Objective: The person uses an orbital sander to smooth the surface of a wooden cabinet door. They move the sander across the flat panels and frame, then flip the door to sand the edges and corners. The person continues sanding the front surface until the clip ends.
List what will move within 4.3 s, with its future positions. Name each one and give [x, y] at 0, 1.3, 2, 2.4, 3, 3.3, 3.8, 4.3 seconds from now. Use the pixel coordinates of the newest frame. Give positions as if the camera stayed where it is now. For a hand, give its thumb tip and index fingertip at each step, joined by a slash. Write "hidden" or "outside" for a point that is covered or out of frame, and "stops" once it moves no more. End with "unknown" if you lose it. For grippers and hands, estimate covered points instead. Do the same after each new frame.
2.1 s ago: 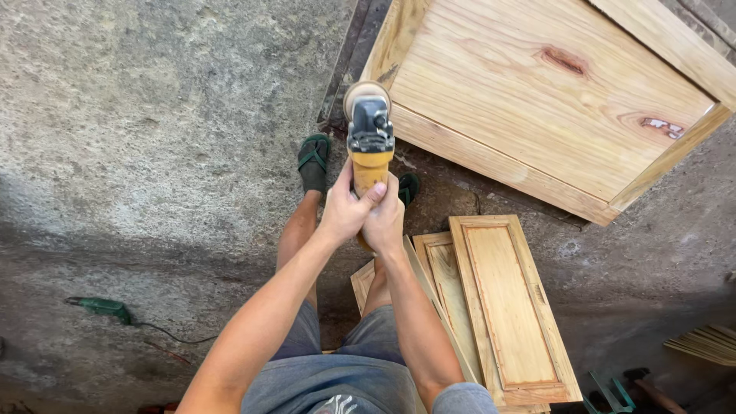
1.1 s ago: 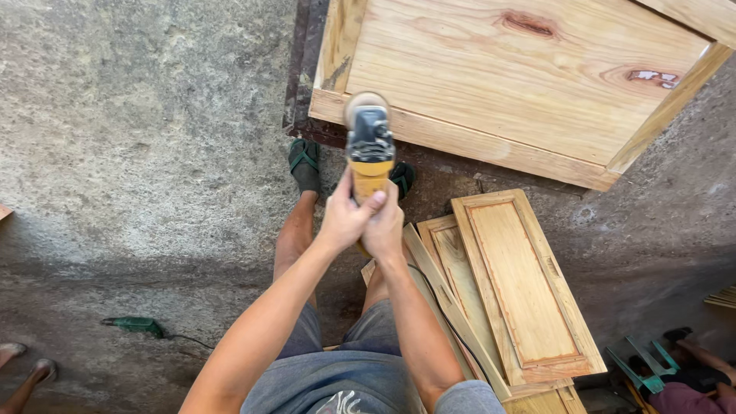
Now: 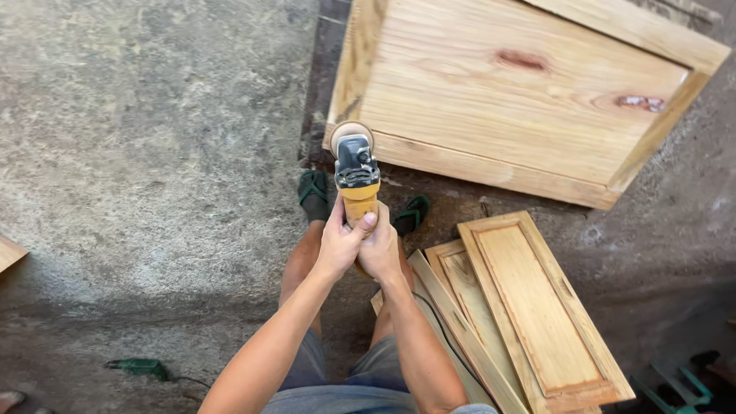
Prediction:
yellow and black power sander: [358, 184] [503, 213] [528, 218] [546, 218] [564, 220] [584, 228] [594, 229] [595, 225]
left hand: [375, 216]/[359, 185] [523, 244]/[491, 209] [551, 254]/[519, 220] [565, 254]/[536, 221] [585, 257]/[551, 221] [600, 261]/[569, 223] [604, 266]/[576, 228] [609, 261]/[576, 223]
right hand: [351, 222]/[371, 203] [484, 242]/[500, 227] [511, 250]/[524, 235] [528, 251]/[541, 239] [548, 253]/[558, 240] [562, 252]/[568, 244] [571, 256]/[575, 249] [574, 252]/[577, 244]

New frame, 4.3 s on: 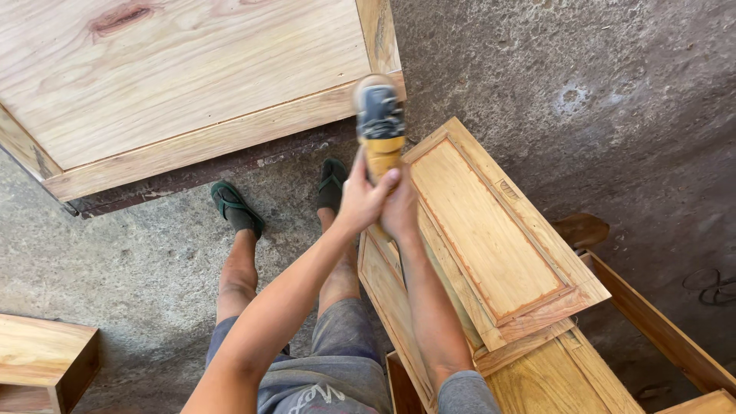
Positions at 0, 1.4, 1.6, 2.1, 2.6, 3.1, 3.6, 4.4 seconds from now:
yellow and black power sander: [381, 136] [125, 167] [111, 181] [117, 183] [130, 185] [138, 185] [107, 189] [151, 184]
left hand: [394, 173]/[367, 143] [131, 199]/[123, 177] [110, 210]/[106, 187] [112, 212]/[111, 189] [124, 215]/[129, 189] [136, 215]/[136, 188] [110, 219]/[121, 193] [152, 214]/[160, 185]
right hand: [369, 177]/[388, 163] [149, 200]/[161, 182] [136, 212]/[147, 193] [140, 213]/[153, 196] [145, 220]/[160, 198] [153, 218]/[167, 198] [131, 223]/[146, 200] [165, 219]/[184, 196]

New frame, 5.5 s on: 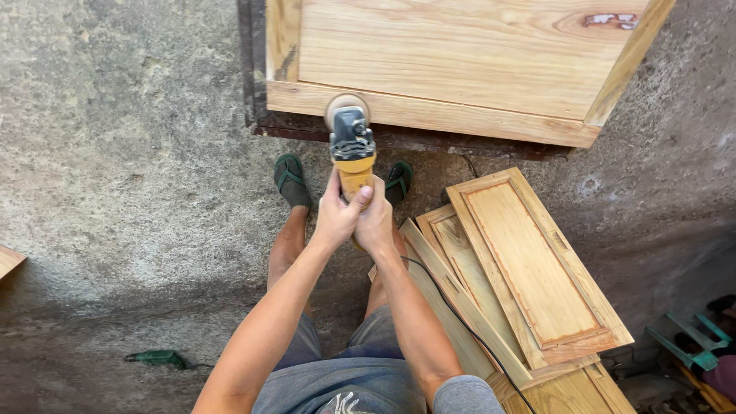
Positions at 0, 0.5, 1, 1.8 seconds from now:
yellow and black power sander: [353, 156] [419, 168] [444, 176] [487, 186]
left hand: [370, 188]/[348, 160] [431, 202]/[404, 171] [462, 210]/[432, 175] [507, 219]/[479, 186]
right hand: [342, 195]/[365, 176] [404, 201]/[415, 189] [423, 209]/[441, 196] [470, 217]/[486, 203]

